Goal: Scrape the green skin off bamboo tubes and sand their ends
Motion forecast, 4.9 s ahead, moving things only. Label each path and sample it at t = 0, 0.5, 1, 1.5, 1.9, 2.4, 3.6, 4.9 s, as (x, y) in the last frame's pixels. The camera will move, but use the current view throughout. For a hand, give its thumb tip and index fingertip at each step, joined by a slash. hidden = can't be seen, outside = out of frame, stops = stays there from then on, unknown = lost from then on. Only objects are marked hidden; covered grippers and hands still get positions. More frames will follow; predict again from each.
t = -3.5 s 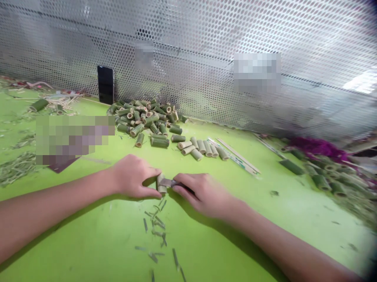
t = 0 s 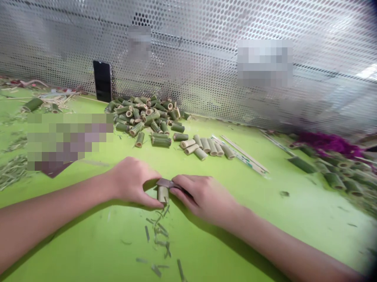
short scraped bamboo tube: (163, 193) (162, 189) (163, 176) (154, 163) (155, 170) (169, 188) (191, 170) (194, 173)
red and black utility knife: (181, 189) (189, 214) (191, 175) (187, 175) (186, 174) (222, 178) stops
dark brown sandpaper sheet: (70, 150) (70, 150) (70, 150) (70, 150) (70, 150) (70, 150) (70, 150) (79, 142)
left hand: (163, 203)/(149, 190) (163, 201)/(154, 193) (164, 188)/(163, 171) (143, 165)/(164, 160) (148, 179)/(163, 165) (172, 205)/(175, 178) (88, 192)/(105, 173) (81, 150)/(77, 144)
right hand: (172, 189)/(174, 192) (177, 215)/(180, 222) (182, 173)/(182, 176) (178, 172)/(179, 177) (178, 174)/(180, 176) (171, 186)/(169, 189) (185, 170)/(181, 165) (184, 173)/(183, 171)

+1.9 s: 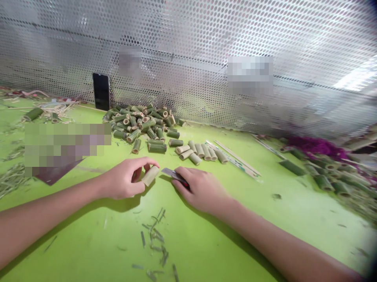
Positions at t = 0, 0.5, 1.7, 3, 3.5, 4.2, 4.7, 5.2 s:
short scraped bamboo tube: (150, 175) (164, 193) (185, 175) (188, 177) (185, 179) stops
red and black utility knife: (181, 179) (207, 178) stops
dark brown sandpaper sheet: (67, 157) (67, 157) (67, 157) (77, 150) (79, 149) (75, 149) (64, 139) (60, 130)
left hand: (144, 184)/(158, 170) (166, 209)/(170, 183) (84, 199)/(102, 179) (79, 157)/(75, 151) (80, 154)/(77, 146) (75, 157)/(85, 138) (66, 128)/(61, 128) (69, 127)/(64, 125)
right hand: (173, 179)/(176, 181) (165, 190)/(164, 194) (180, 175)/(176, 170) (179, 178)/(178, 176) (177, 180)/(176, 177) stops

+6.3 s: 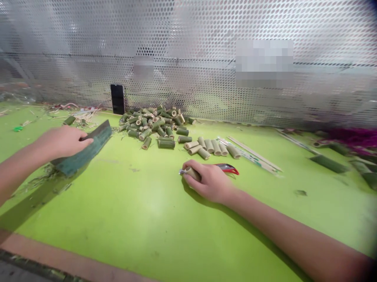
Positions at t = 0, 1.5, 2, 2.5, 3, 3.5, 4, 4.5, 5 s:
short scraped bamboo tube: (193, 174) (191, 166) (184, 179) (175, 172) (171, 184) (174, 178) (176, 178) (173, 173) (163, 188)
dark brown sandpaper sheet: (84, 150) (155, 197) (164, 198) (156, 189) stops
left hand: (94, 139)/(83, 148) (131, 180)/(150, 193) (172, 201)/(178, 177) (165, 218)/(169, 168) (165, 214)/(169, 168) (170, 209)/(163, 172) (163, 209)/(166, 166) (157, 212)/(160, 165) (157, 212)/(163, 165)
right hand: (186, 174)/(184, 172) (186, 166)/(181, 169) (182, 182)/(176, 178) (172, 185)/(165, 180) (169, 195)/(162, 186) (176, 184)/(167, 176) (178, 180)/(171, 171) (167, 184)/(164, 178) (162, 194)/(156, 188)

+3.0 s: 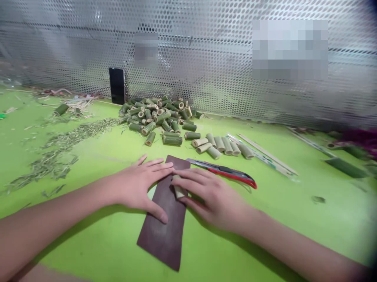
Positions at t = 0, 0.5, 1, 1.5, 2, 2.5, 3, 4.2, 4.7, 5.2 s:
short scraped bamboo tube: (179, 187) (182, 180) (183, 180) (180, 174) (169, 192) (167, 186) (172, 178) (163, 211) hidden hidden
left hand: (173, 223)/(175, 167) (178, 218)/(169, 172) (170, 217)/(172, 166) (163, 219)/(164, 163) (162, 219)/(168, 163) (162, 214)/(169, 159) (161, 219)/(165, 158) (155, 216)/(162, 159) stops
right hand: (177, 200)/(168, 188) (184, 188)/(173, 177) (186, 183)/(177, 171) (174, 187)/(169, 179) (168, 199)/(161, 191) (167, 195)/(161, 189) (169, 191)/(164, 186) (166, 202)/(159, 194) (165, 203)/(158, 194) (168, 193)/(164, 187)

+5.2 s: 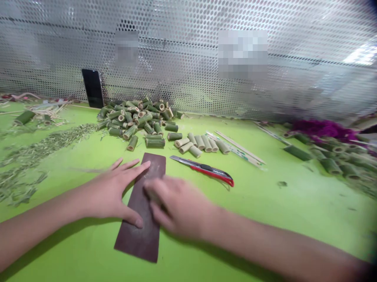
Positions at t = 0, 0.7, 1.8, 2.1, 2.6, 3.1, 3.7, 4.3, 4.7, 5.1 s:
short scraped bamboo tube: hidden (159, 173) (159, 182) (155, 184) (149, 188) hidden hidden hidden hidden hidden
left hand: (141, 224)/(145, 161) (145, 221)/(146, 160) (143, 216)/(145, 162) (143, 213)/(149, 165) (142, 193)/(149, 164) (89, 90)/(138, 116) (152, 120)/(151, 120) (236, 204)/(212, 184) unknown
right hand: (153, 199)/(149, 193) (156, 189)/(151, 183) (149, 179)/(148, 162) (146, 181)/(151, 183) (140, 187)/(143, 188) (143, 170)/(145, 177) (138, 164)/(143, 172) (131, 150)/(134, 143) unknown

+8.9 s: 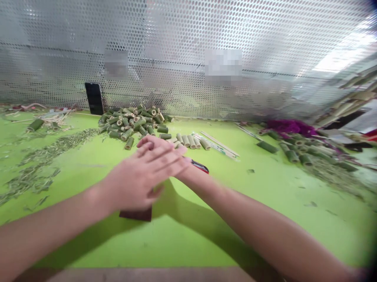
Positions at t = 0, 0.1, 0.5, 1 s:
left hand: (156, 173)/(175, 157) (142, 156)/(147, 139) (137, 156)/(148, 134) (119, 154)/(121, 138)

